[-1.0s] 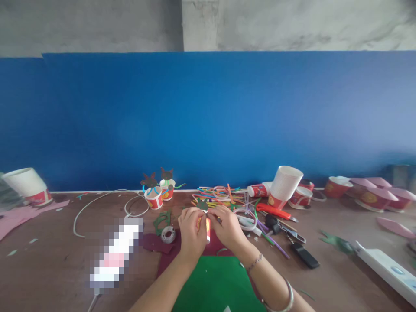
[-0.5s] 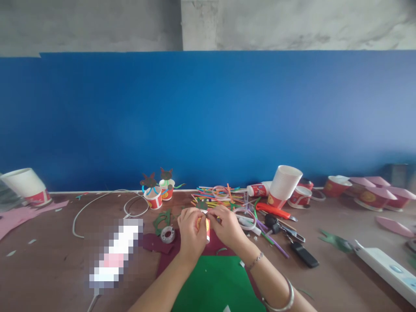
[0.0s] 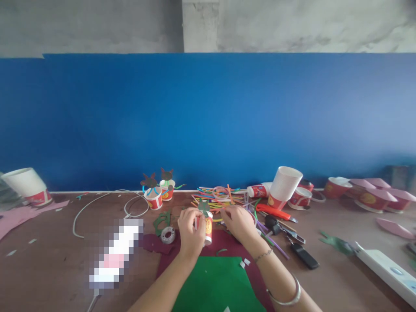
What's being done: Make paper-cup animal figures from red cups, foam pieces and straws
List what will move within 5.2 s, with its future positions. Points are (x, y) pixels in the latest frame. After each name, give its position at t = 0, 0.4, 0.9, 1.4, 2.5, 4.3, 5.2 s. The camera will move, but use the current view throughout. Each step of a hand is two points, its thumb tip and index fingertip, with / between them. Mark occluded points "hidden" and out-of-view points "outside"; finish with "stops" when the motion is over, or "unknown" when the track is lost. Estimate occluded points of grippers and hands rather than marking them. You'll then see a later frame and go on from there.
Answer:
red paper cup figure with green foam head and yellow and orange straws: (207, 228) (207, 228) (208, 227) (208, 228) (209, 228) (218, 237) (215, 232)
left hand: (201, 217)/(203, 221) (200, 215)/(203, 219) (197, 215)/(200, 211) (181, 215)/(175, 207) unknown
right hand: (224, 211)/(225, 220) (212, 217)/(211, 220) (230, 228)/(226, 233) (229, 242)/(222, 238) (230, 230)/(228, 234) (212, 212)/(211, 216) (209, 230)/(222, 237)

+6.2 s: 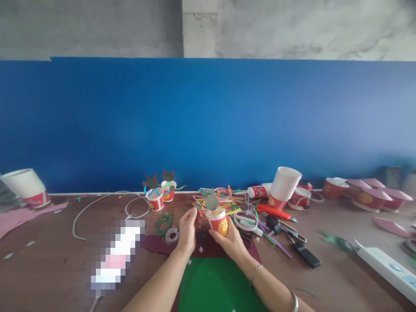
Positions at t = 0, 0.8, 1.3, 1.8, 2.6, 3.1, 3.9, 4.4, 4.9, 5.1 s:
red paper cup figure with green foam head and yellow and orange straws: (218, 223) (215, 225) (213, 226) (211, 228) (217, 235) (220, 240) (218, 235) (218, 234) (213, 221) (213, 219)
left hand: (197, 209)/(201, 214) (199, 209)/(198, 215) (200, 209)/(200, 210) (198, 208)/(198, 210) (209, 211)/(210, 211) (212, 215)/(212, 213) (209, 212)/(210, 211) (210, 212)/(212, 215) (196, 206)/(199, 205) (198, 207)/(200, 203)
right hand: (212, 230)/(218, 222) (209, 234)/(215, 222) (208, 236)/(215, 224) (237, 217)/(232, 212) (225, 209)/(225, 220) (223, 212)/(227, 222) (224, 210)/(223, 217) (226, 211)/(221, 216) (209, 237)/(211, 220) (208, 231)/(208, 223)

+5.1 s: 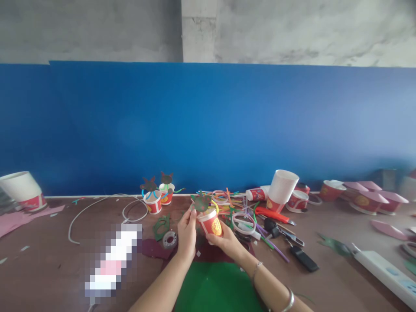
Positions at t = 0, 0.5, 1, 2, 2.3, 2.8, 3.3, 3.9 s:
left hand: (196, 210)/(198, 206) (203, 214)/(204, 218) (202, 218)/(201, 218) (202, 220)/(201, 221) (202, 221)/(200, 221) (202, 220)/(198, 218) (211, 223)/(211, 213) (211, 225)/(213, 215)

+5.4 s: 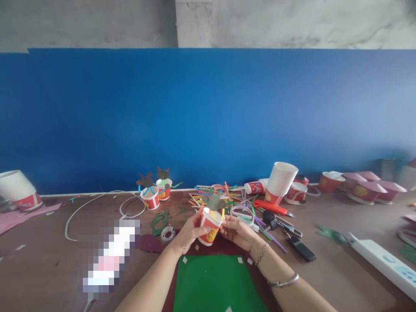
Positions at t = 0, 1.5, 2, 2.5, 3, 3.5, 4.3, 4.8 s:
left hand: (212, 230)/(214, 213) (215, 233)/(217, 215) (214, 228)/(213, 209) (207, 216)/(204, 203) (193, 207)/(190, 209) (192, 206)/(191, 201) (214, 227)/(206, 203) (212, 225)/(205, 204)
right hand: (221, 223)/(221, 223) (221, 222)/(224, 230) (221, 217)/(226, 226) (207, 231)/(209, 215) (211, 233)/(211, 213) (210, 233)/(210, 214) (230, 207)/(230, 201) (226, 208)/(229, 208)

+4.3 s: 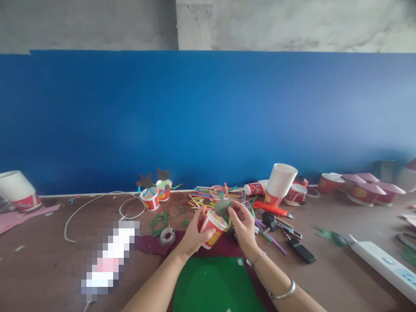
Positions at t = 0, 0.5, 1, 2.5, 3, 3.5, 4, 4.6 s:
red paper cup figure with green foam head and yellow and orange straws: (212, 229) (211, 228) (210, 228) (210, 220) (209, 219) (212, 222) (212, 231) (211, 227)
left hand: (214, 228)/(206, 205) (212, 226)/(205, 205) (211, 225)/(206, 207) (196, 209)/(198, 212) (196, 210)/(196, 214) (199, 211)/(198, 217) (200, 214)/(198, 222) (198, 213)/(197, 217)
right hand: (230, 208)/(230, 202) (225, 209)/(229, 209) (226, 211)/(230, 211) (210, 229)/(210, 212) (213, 222)/(209, 212) (222, 213)/(224, 216) (222, 213)/(223, 218) (223, 211)/(223, 219)

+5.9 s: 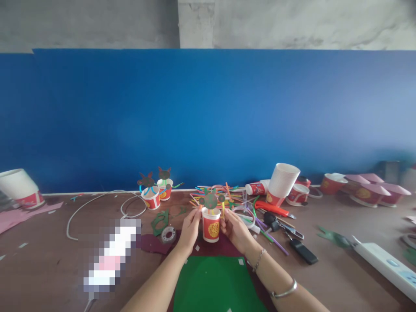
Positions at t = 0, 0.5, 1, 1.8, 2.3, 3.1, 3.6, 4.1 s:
red paper cup figure with green foam head and yellow and orange straws: (211, 224) (195, 212) stops
green foam sheet: (216, 284) (216, 284) (221, 274) stops
left hand: (203, 211)/(205, 206) (204, 213)/(181, 199) stops
right hand: (224, 210)/(224, 217) (231, 204)/(228, 208) (215, 248)/(214, 252) (228, 212)/(224, 214) unknown

